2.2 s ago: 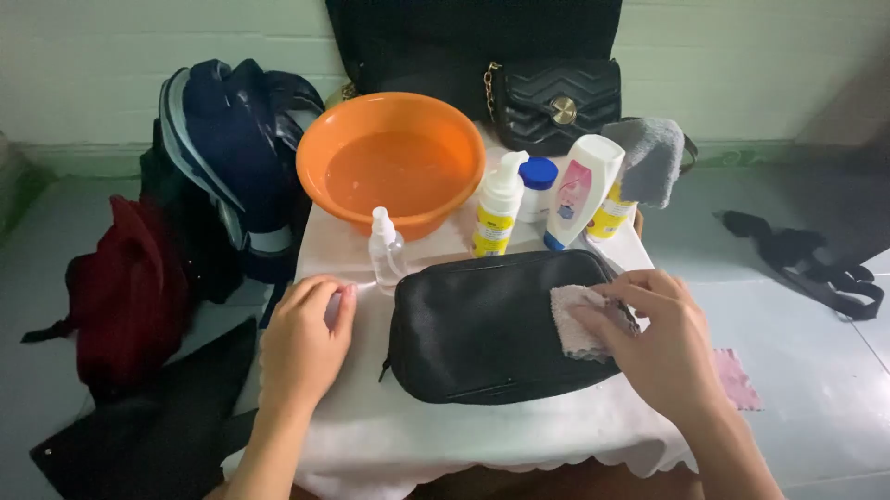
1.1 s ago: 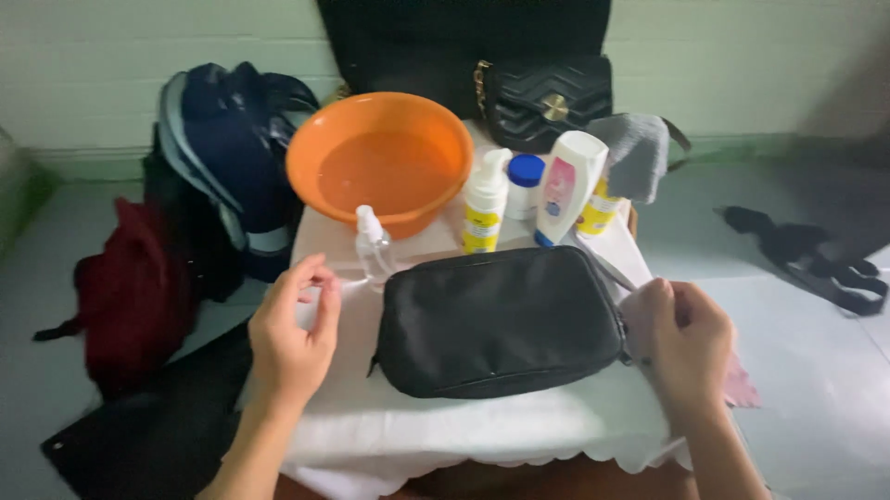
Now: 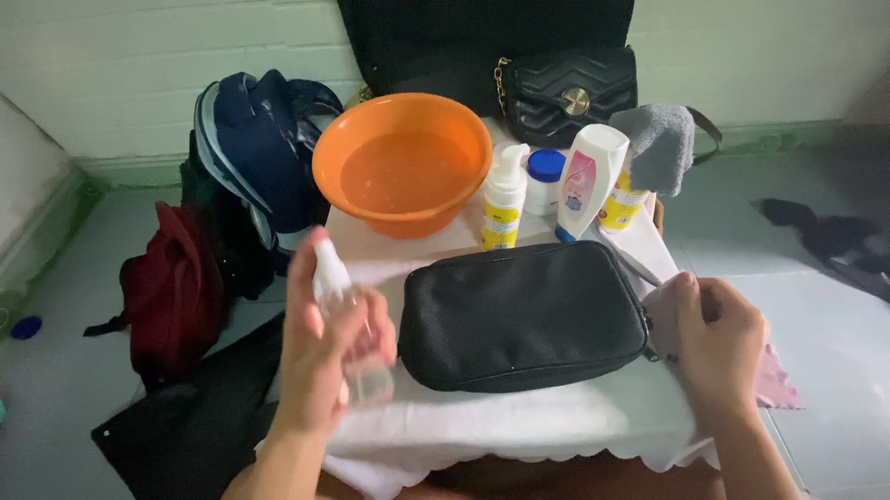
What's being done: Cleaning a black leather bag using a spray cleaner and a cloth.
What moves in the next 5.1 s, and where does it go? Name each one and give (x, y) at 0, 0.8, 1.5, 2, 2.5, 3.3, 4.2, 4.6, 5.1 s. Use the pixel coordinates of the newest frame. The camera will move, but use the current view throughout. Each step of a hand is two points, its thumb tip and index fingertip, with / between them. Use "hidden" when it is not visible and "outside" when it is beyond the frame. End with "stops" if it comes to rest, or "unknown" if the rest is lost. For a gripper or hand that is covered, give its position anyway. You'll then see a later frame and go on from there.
small clear spray bottle: (353, 331) (347, 376) (312, 418) (311, 387) (318, 341) (316, 330) (382, 314) (417, 338) (388, 370)
left hand: (366, 304)/(327, 227) (371, 371)/(377, 315) (345, 411)/(344, 358) (340, 380)/(337, 321) (336, 336)/(344, 285) (328, 313)/(339, 267) (398, 299)/(414, 255) (449, 313)/(463, 273) (417, 337)/(436, 302)

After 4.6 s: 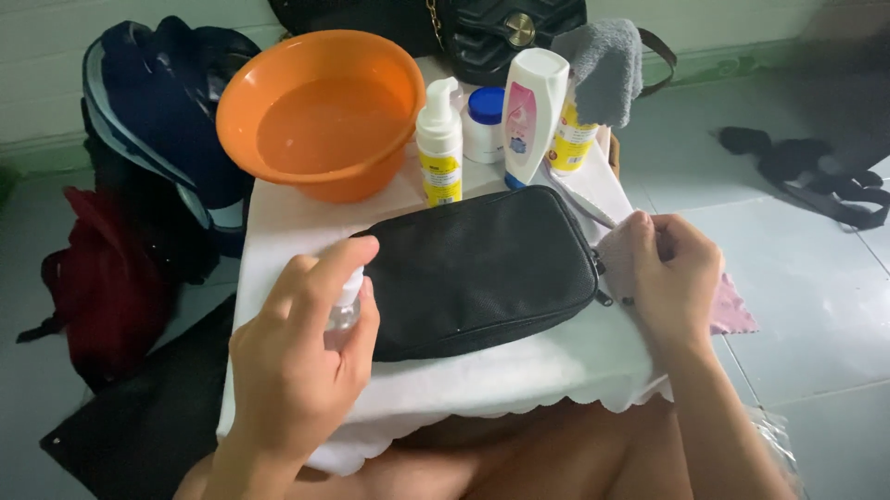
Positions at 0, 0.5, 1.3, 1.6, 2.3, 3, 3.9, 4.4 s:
small clear spray bottle: (341, 319) (315, 357) (343, 330) (367, 285) (348, 260) (261, 312) (195, 398) (250, 390)
left hand: (362, 289)/(364, 241) (331, 320)/(337, 279) (348, 311)/(371, 252) (369, 275)/(389, 212) (359, 252)/(362, 192) (275, 295)/(256, 242) (221, 368)/(197, 330) (270, 353)/(260, 315)

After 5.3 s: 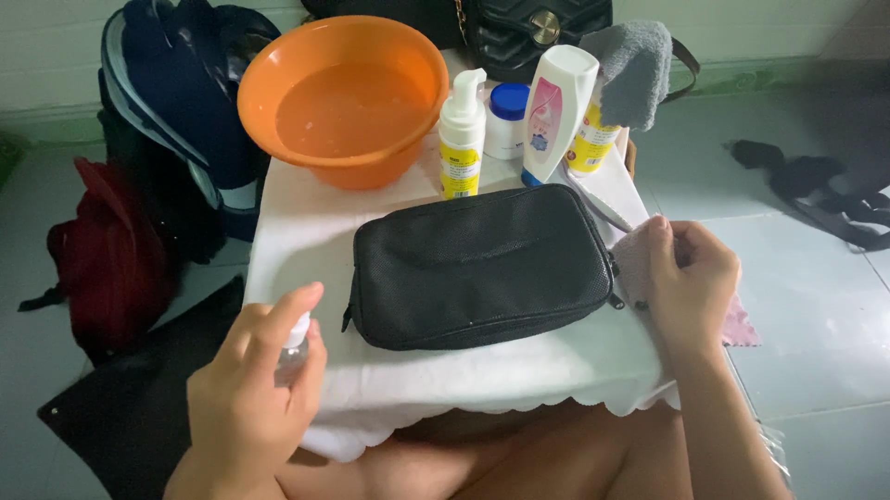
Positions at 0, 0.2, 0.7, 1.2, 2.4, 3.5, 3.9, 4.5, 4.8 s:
small clear spray bottle: (291, 361) (273, 357) (294, 347) (329, 354) (325, 348) (328, 303) (336, 276) (355, 253) (383, 232)
left hand: (303, 330)/(311, 288) (283, 332)/(290, 288) (292, 340)/(326, 282) (323, 351)/(359, 300) (315, 353)/(343, 298) (314, 303)/(348, 237) (327, 285)/(355, 218) (344, 256)/(380, 190) (369, 241)/(410, 172)

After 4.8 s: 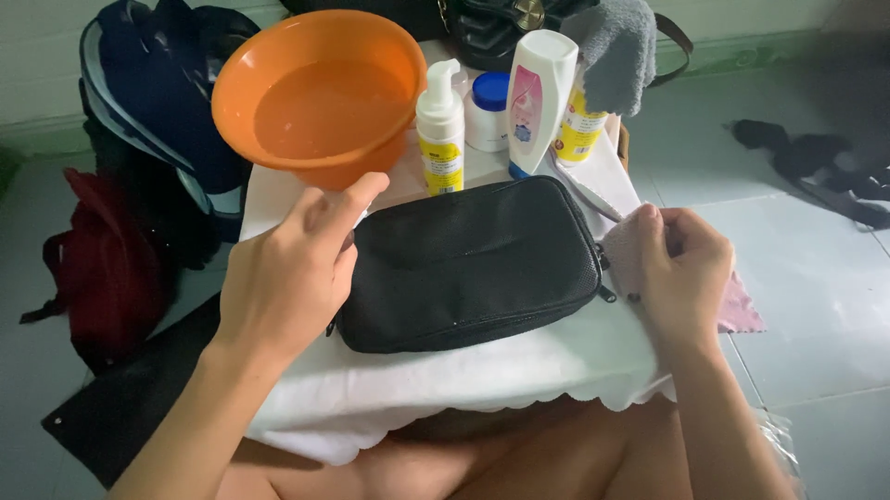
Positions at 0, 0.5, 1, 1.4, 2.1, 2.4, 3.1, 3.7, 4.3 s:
small clear spray bottle: (350, 236) (397, 208) hidden hidden hidden hidden hidden (331, 355) (275, 422)
left hand: (338, 246)/(373, 173) (376, 218)/(410, 166) (418, 197)/(466, 133) (446, 198)/(495, 139) (481, 234)/(534, 182) (468, 258)/(521, 205) (414, 309)/(454, 264) (328, 347)/(356, 298) (324, 421)/(243, 345)

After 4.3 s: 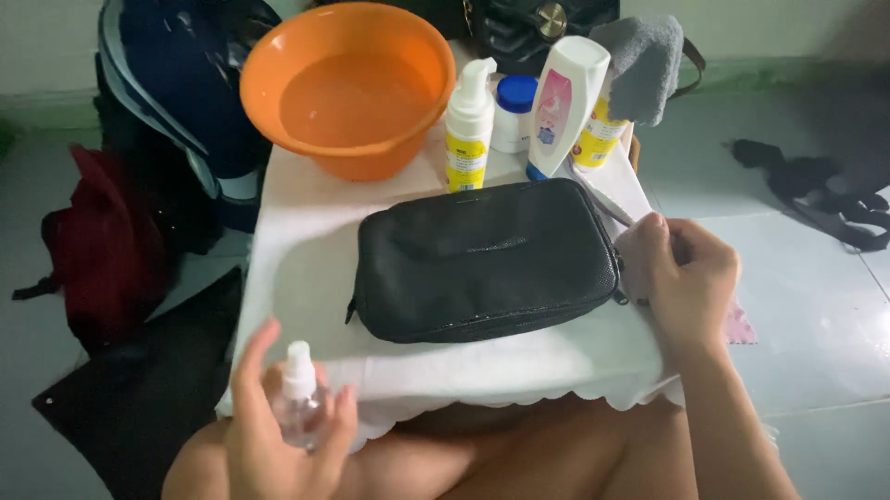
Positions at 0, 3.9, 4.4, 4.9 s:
small clear spray bottle: (302, 403) hidden hidden (313, 418)

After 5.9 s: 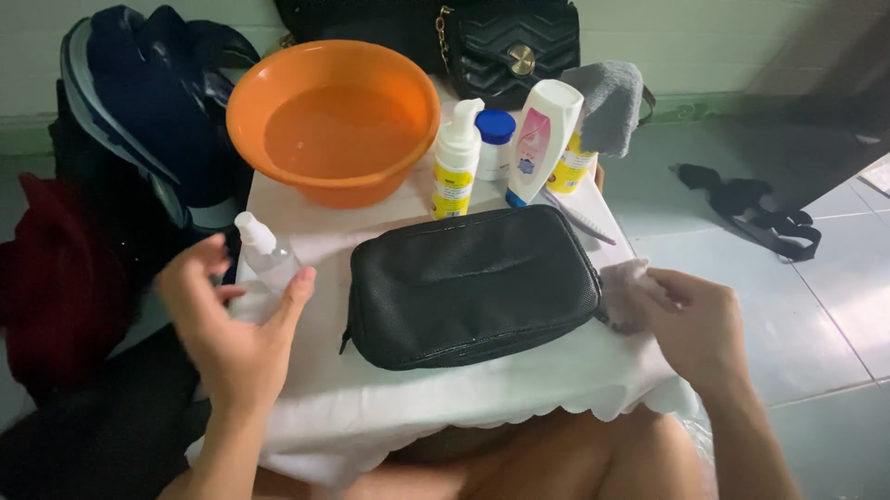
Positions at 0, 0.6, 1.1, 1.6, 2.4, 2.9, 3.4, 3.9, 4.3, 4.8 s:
small pink and grey cleaning cloth: (627, 294) (574, 231) (535, 245) (592, 316) (516, 400) (478, 263) (472, 249) (442, 259) (395, 274) (469, 301)
left hand: (305, 276)/(225, 243) (338, 318)/(324, 307) (350, 326)/(331, 298) (331, 329)/(319, 308) (476, 476)/(474, 472) (399, 366)/(346, 311) (428, 371)/(338, 295) (425, 365)/(339, 294) (407, 370)/(345, 297) (425, 372)/(343, 298)
right hand: (641, 295)/(646, 273) (581, 234)/(581, 204) (540, 241)/(537, 203) (622, 304)/(625, 286) (528, 382)/(521, 364) (485, 291)/(489, 249) (423, 302)/(465, 246) (411, 317)/(413, 263) (367, 339)/(359, 285) (463, 384)/(450, 314)

